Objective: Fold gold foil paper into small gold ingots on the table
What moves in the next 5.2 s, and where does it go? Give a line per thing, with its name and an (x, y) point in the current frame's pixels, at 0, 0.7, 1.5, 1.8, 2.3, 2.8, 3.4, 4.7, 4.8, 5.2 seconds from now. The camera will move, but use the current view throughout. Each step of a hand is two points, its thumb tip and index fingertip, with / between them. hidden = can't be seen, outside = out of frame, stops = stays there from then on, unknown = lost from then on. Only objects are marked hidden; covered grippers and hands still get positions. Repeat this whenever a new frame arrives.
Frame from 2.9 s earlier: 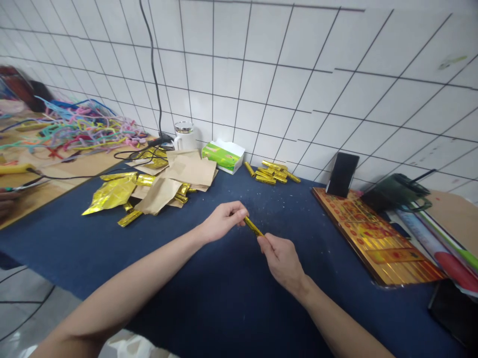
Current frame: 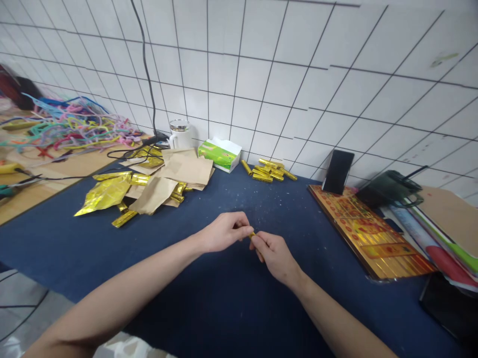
folded gold foil paper: (252, 235) (250, 237) (250, 225) (249, 239) (256, 236) (258, 241) (252, 244) (250, 240) (251, 240) (250, 232)
left hand: (252, 230)/(249, 236) (255, 231)/(244, 246) (247, 215)/(235, 229) (254, 224)/(246, 250) (255, 238)/(252, 249) (257, 241)/(251, 252) (252, 224)/(241, 234) (249, 235)/(245, 244) (250, 238)/(247, 248) (244, 220)/(235, 230)
right hand: (251, 237)/(253, 253) (248, 239)/(247, 252) (260, 227)/(264, 246) (258, 235)/(272, 251) (263, 229)/(270, 248) (260, 235)/(274, 250) (250, 238)/(249, 257) (249, 244)/(256, 259) (249, 243)/(254, 259) (258, 238)/(261, 254)

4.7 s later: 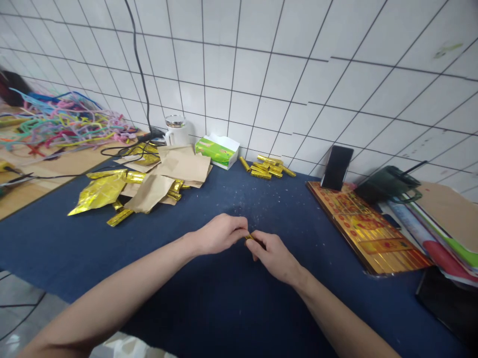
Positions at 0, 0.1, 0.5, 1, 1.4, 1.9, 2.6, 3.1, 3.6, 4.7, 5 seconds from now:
left hand: (247, 232)/(244, 241) (249, 235)/(245, 245) (242, 217)/(233, 227) (245, 220)/(235, 227) (250, 227)/(240, 239) (248, 223)/(238, 234) (249, 224)/(237, 237) (251, 234)/(246, 245) (252, 233)/(248, 246) (244, 228)/(238, 240) (244, 223)/(236, 235)
right hand: (247, 241)/(254, 256) (247, 240)/(252, 256) (256, 235)/(260, 250) (250, 236)/(253, 235) (249, 236)/(252, 247) (250, 235)/(253, 249) (249, 242)/(260, 258) (256, 231)/(264, 247) (261, 226)/(265, 248) (260, 237)/(270, 253) (259, 234)/(270, 250)

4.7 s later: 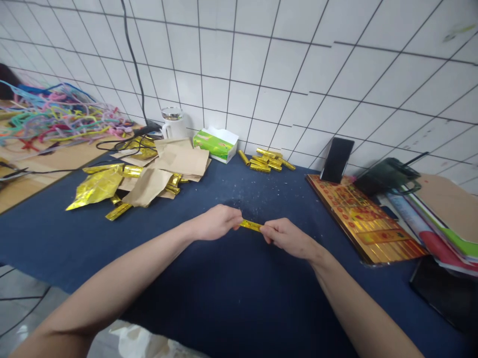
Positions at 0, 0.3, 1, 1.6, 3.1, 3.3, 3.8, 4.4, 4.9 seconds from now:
folded gold foil paper: (251, 226) (249, 224) (251, 226) (257, 216) (253, 231) (255, 232) (257, 236) (245, 197) (256, 208)
left hand: (243, 220)/(236, 232) (242, 215)/(234, 227) (239, 220)/(235, 230) (253, 218)/(246, 233) (249, 225)/(251, 215) (248, 227)/(249, 216) (249, 227)/(249, 222) (235, 203)/(232, 201) (241, 204)/(232, 203)
right hand: (258, 229)/(268, 245) (257, 226)/(268, 242) (259, 229)/(271, 242) (261, 213)/(260, 218) (259, 223)/(261, 231) (261, 222)/(263, 230) (262, 222)/(255, 214) (272, 208)/(273, 206) (268, 212)/(267, 213)

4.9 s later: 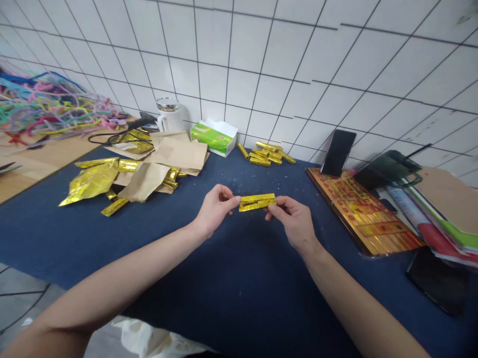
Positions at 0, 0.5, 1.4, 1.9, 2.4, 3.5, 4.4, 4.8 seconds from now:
folded gold foil paper: (257, 202) (254, 215) (256, 216) stops
left hand: (242, 199)/(233, 198) (249, 216)/(252, 211) (250, 218)/(261, 215) (246, 222)/(264, 215) (248, 225)/(266, 214) (246, 227)/(260, 221) (248, 229)/(258, 222) (250, 232)/(262, 219)
right hand: (269, 207)/(269, 207) (264, 213)/(264, 214) (262, 214)/(262, 218) (267, 210)/(267, 214) (267, 209)/(268, 214) (266, 207)/(268, 201) (260, 209)/(258, 198) (259, 211)/(259, 200)

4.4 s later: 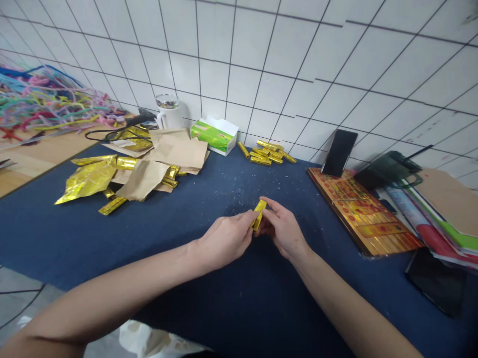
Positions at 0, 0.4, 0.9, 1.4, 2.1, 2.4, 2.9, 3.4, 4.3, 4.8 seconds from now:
left hand: (249, 229)/(259, 223) (251, 232)/(263, 219) (252, 232)/(262, 222) (253, 219)/(263, 217) (255, 220)/(259, 217) (254, 221)/(257, 218) (251, 220)/(258, 215) (250, 221)/(256, 215) (251, 216)/(251, 217) (245, 218)/(251, 215)
right hand: (261, 209)/(259, 198) (260, 211)/(260, 200) (260, 210)/(260, 201) (261, 212)/(255, 201) (263, 218)/(256, 212) (263, 220)/(258, 219) (258, 222)/(259, 216) (257, 223)/(254, 215) (263, 218)/(253, 214) (262, 218)/(253, 214)

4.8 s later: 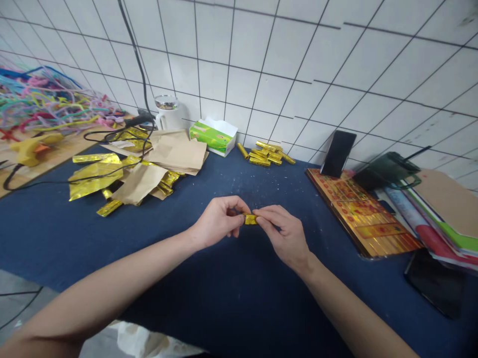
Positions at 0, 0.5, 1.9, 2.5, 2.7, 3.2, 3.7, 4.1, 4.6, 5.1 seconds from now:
folded gold foil paper: (250, 219) (249, 219) (257, 210) (256, 212) (255, 209) (257, 211) (257, 212) (254, 211) (259, 209) (262, 213)
left hand: (244, 220)/(249, 217) (240, 219)/(249, 218) (248, 218)/(249, 221) (243, 219)/(250, 212) (242, 216)/(250, 207) (247, 213)/(254, 207) (248, 212)/(255, 207) (244, 208)/(249, 205) (245, 217)/(256, 209) (247, 223)/(261, 216)
right hand: (260, 219)/(252, 216) (248, 229)/(249, 211) (265, 210)/(268, 200) (266, 207)/(270, 205) (270, 205)/(268, 208) (275, 208)/(273, 214) (273, 205)/(272, 212) (268, 208)/(268, 212) (272, 203)/(273, 206) (274, 203)/(277, 202)

